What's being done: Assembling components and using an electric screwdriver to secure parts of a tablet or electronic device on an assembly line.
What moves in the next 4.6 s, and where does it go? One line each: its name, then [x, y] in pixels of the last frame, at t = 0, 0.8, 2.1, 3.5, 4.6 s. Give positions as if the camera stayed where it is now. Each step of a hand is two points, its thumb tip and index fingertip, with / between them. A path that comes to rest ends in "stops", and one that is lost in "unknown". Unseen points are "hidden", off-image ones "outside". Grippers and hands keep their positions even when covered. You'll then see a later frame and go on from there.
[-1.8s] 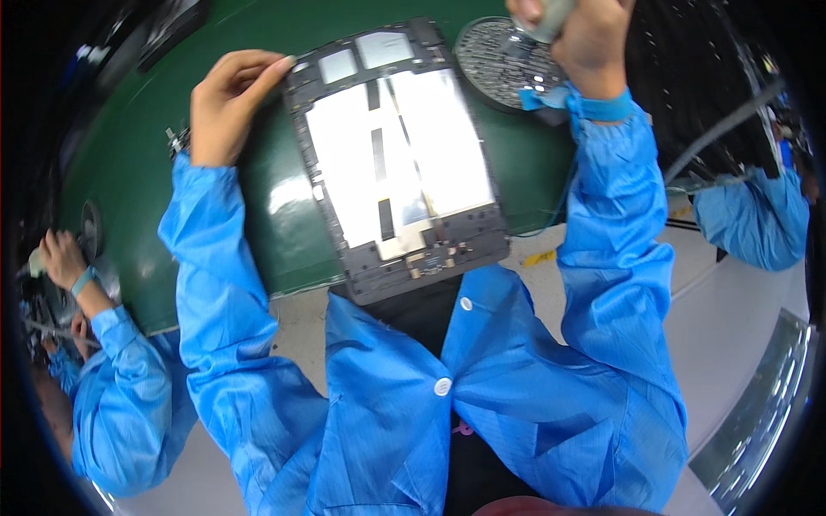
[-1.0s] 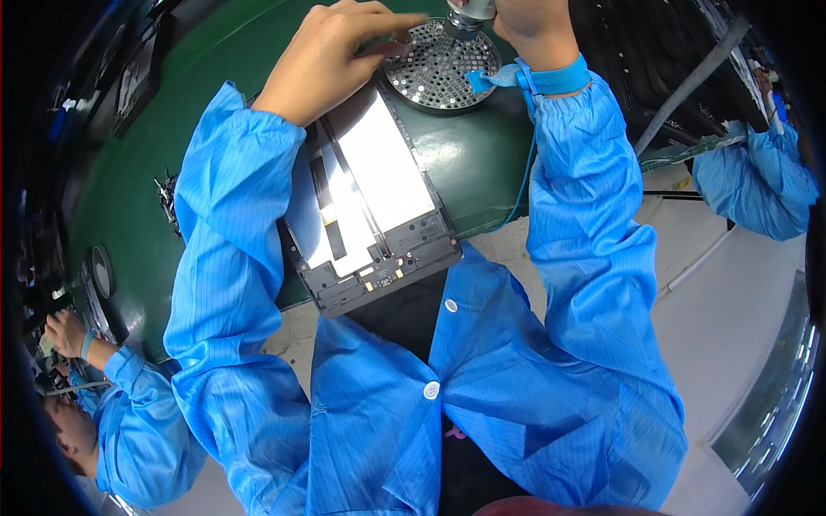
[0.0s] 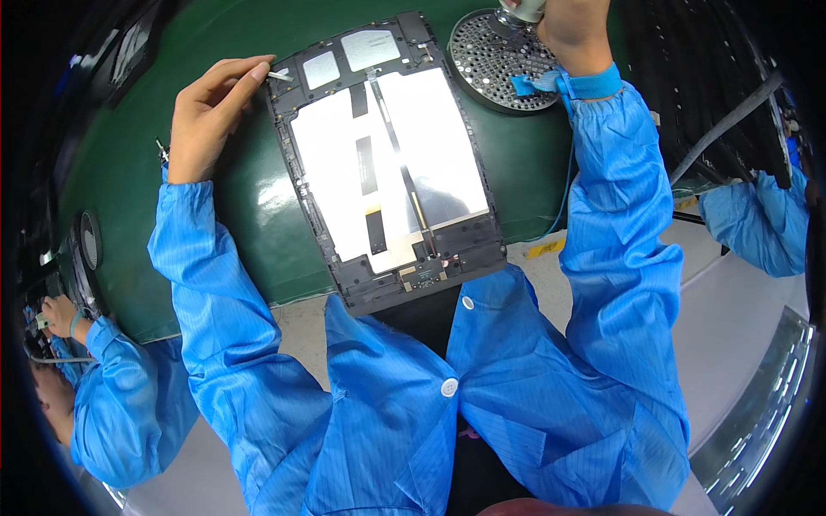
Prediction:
electric screwdriver: [521, 9] [512, 19] [514, 9] [267, 51] [270, 65]
small thin metal strip: [279, 74] [250, 51] [264, 45] hidden hidden
left hand: [257, 69]/[266, 61] [234, 66]/[240, 58] [241, 57]/[248, 48] [282, 66]/[289, 55] [287, 59]/[295, 56]

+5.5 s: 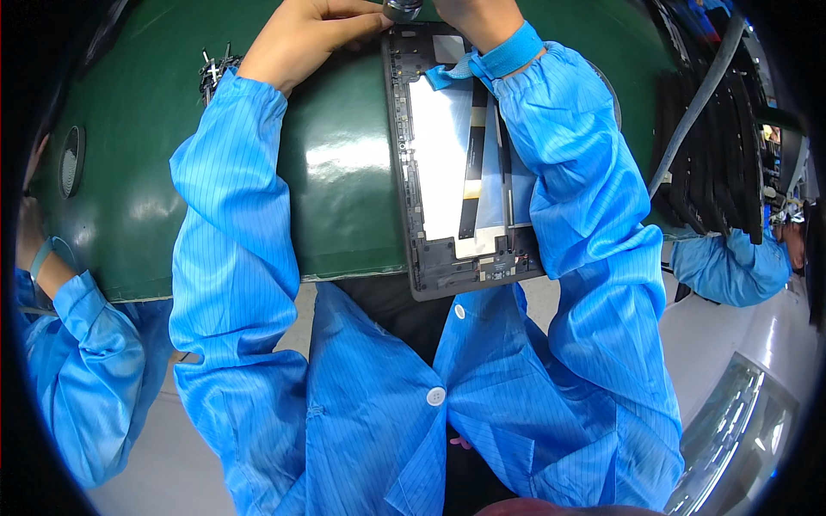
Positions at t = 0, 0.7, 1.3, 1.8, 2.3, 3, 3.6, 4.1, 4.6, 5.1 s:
electric screwdriver: [403, 8] outside [708, 49] [674, 37] [673, 43] [686, 43] [680, 60] [621, 76] [610, 86] [605, 84]
black tablet frame with silver panel: [465, 161] [454, 152] outside outside stops
black tablet frame with silver panel: hidden outside outside outside outside [479, 162] [483, 187] stops
small thin metal strip: hidden hidden hidden hidden hidden hidden [215, 73] outside [409, 27] outside
left hand: [360, 25]/[367, 18] [476, 293]/[470, 217] outside outside outside [411, 215]/[363, 147] [208, 75]/[201, 79] outside [398, 28]/[391, 20] outside
right hand: outside outside [678, 20]/[673, 11] [639, 15]/[638, 1] [643, 22]/[641, 14] [650, 20]/[643, 8] [652, 31]/[642, 19] [627, 18]/[614, 15] [622, 28]/[605, 26] [621, 23]/[604, 23]

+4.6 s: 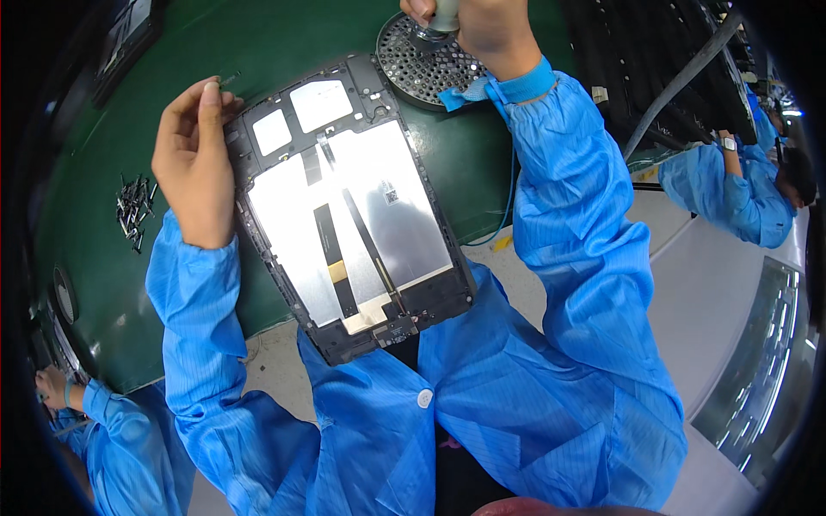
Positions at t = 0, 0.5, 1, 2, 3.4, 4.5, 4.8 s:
electric screwdriver: [443, 15] [437, 17] outside outside [228, 137] [236, 118] [191, 98]
small thin metal strip: [228, 80] [182, 64] [184, 69] [227, 101] hidden hidden hidden
left hand: [212, 93]/[215, 82] [172, 84]/[172, 74] [172, 87]/[172, 74] [203, 119]/[208, 110] [241, 127]/[249, 119] [237, 125]/[243, 117] [329, 281]/[258, 209]
right hand: outside outside outside outside [136, 71]/[141, 74] [141, 69]/[158, 80] [105, 81]/[120, 66]

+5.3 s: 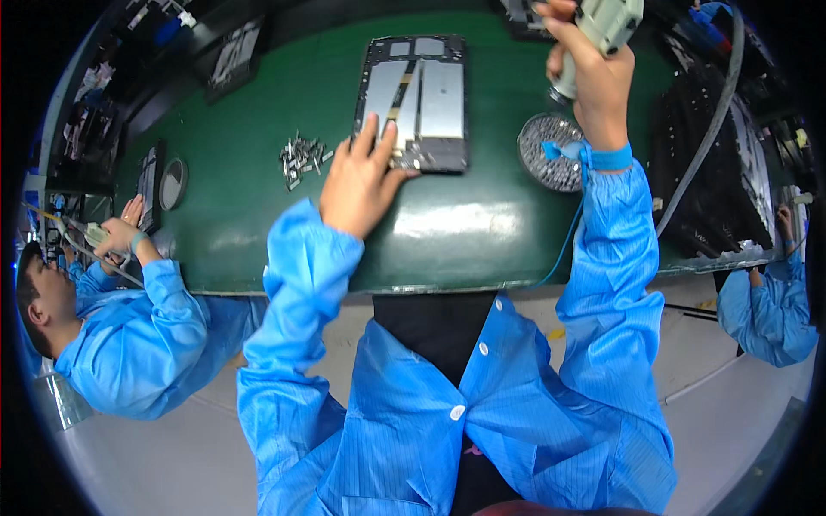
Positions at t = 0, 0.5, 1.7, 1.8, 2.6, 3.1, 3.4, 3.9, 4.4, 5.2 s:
electric screwdriver: [600, 28] [672, 75] [636, 56] [632, 54] [639, 68] [603, 84] [584, 116] [558, 118] [556, 127] [557, 126]
black tablet frame with silver panel: [413, 103] [399, 9] [344, 11] [344, 11] [344, 11] [344, 11] [344, 11] [344, 11] hidden hidden
black tablet frame with silver panel: [527, 15] [527, 15] [432, 190] [436, 202] [464, 209] stops
left hand: [406, 174]/[391, 126] [414, 29]/[381, 14] [392, 229]/[368, 199] [399, 244]/[373, 211] [300, 138]/[293, 137] [325, 69]/[320, 57] [364, 87]/[366, 79] [356, 77]/[351, 74] [373, 83]/[368, 71] [371, 84]/[365, 73]
right hand: [556, 20]/[548, 5] [631, 59]/[631, 44] [594, 46]/[595, 33] [589, 46]/[588, 32] [593, 61]/[592, 46] [580, 46]/[570, 50] [566, 65]/[551, 71] [548, 65]/[535, 69] [549, 66]/[535, 73] [546, 63]/[535, 76]

